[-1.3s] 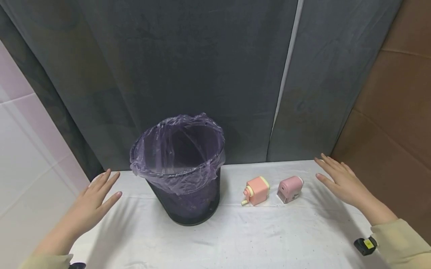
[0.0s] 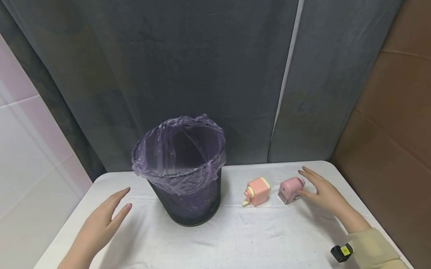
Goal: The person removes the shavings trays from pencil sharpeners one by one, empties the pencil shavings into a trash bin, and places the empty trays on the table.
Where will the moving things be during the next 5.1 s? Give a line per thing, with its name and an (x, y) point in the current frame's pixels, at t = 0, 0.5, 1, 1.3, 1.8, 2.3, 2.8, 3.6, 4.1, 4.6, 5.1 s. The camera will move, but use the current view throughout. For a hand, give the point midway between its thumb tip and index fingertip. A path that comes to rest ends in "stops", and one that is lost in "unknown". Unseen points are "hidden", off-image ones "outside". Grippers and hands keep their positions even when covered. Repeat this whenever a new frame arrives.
pink pencil sharpener: (292, 190) (292, 190) (292, 190) (291, 190) (291, 191) (293, 192) (295, 193) (290, 196) (285, 196) (279, 197) (271, 198)
clear pink shavings tray: (283, 197) (283, 197) (283, 197) (283, 198) (283, 198) (284, 198) (285, 199) (279, 202) (272, 204) (266, 206) (257, 208)
left hand: (123, 194) (125, 198) (133, 205) (138, 207) (152, 211) (161, 215) (173, 215) (192, 212) (207, 207) (217, 203) (225, 206)
right hand: (288, 181) (285, 184) (284, 186) (284, 186) (284, 185) (284, 188) (285, 191) (280, 192) (274, 194) (268, 194) (261, 195)

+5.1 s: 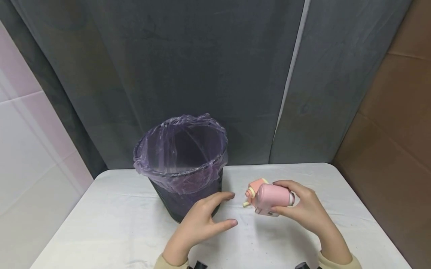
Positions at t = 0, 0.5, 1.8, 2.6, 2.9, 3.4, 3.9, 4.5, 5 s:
pink pencil sharpener: (273, 200) (266, 207) (263, 219) stops
clear pink shavings tray: (258, 208) (250, 215) (244, 224) stops
left hand: (226, 207) (231, 207) (241, 223) (238, 225) (238, 225) (237, 226) (236, 224) stops
right hand: (262, 196) (257, 203) (252, 217) (252, 220) unknown

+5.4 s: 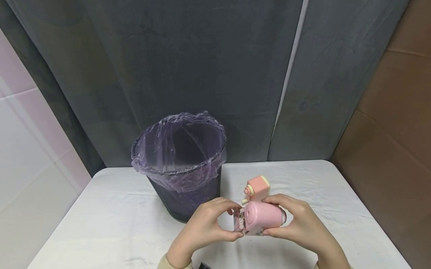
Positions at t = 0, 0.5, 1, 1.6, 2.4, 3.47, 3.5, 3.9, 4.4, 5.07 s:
pink pencil sharpener: (264, 217) (275, 211) (283, 207) (284, 205) (283, 209) (281, 212) (281, 212) (280, 212) stops
clear pink shavings tray: (240, 220) (238, 212) (233, 207) (227, 205) (220, 201) (205, 195) (204, 194) (192, 190) (184, 185) (169, 170)
left hand: (231, 220) (222, 213) (215, 208) (210, 206) (203, 203) (188, 198) (187, 198) (175, 194) (167, 190) (153, 176)
right hand: (253, 217) (263, 211) (271, 205) (271, 202) (271, 205) (270, 209) (270, 209) (269, 208) (264, 199) (247, 171)

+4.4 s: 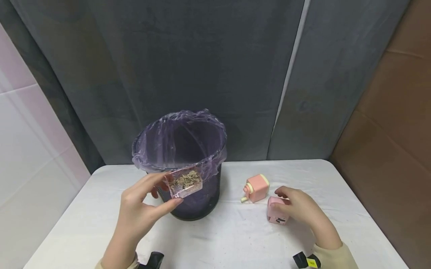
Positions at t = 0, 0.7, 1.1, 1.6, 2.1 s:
clear pink shavings tray: (185, 182) (171, 167) (167, 157) (163, 147) (164, 140)
left hand: (168, 186) (154, 173) (151, 163) (147, 154) (148, 146)
right hand: (263, 198) (247, 170) (237, 159) (225, 149) (216, 145)

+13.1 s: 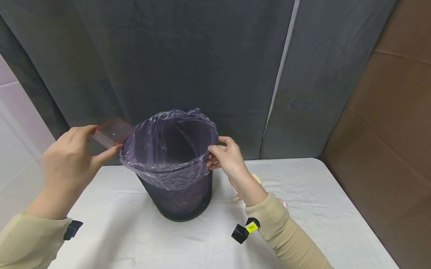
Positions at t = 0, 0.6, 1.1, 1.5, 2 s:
clear pink shavings tray: (112, 133) (96, 138) (90, 149) (94, 159) (98, 168)
left hand: (100, 137) (83, 144) (78, 156) (82, 167) (87, 176)

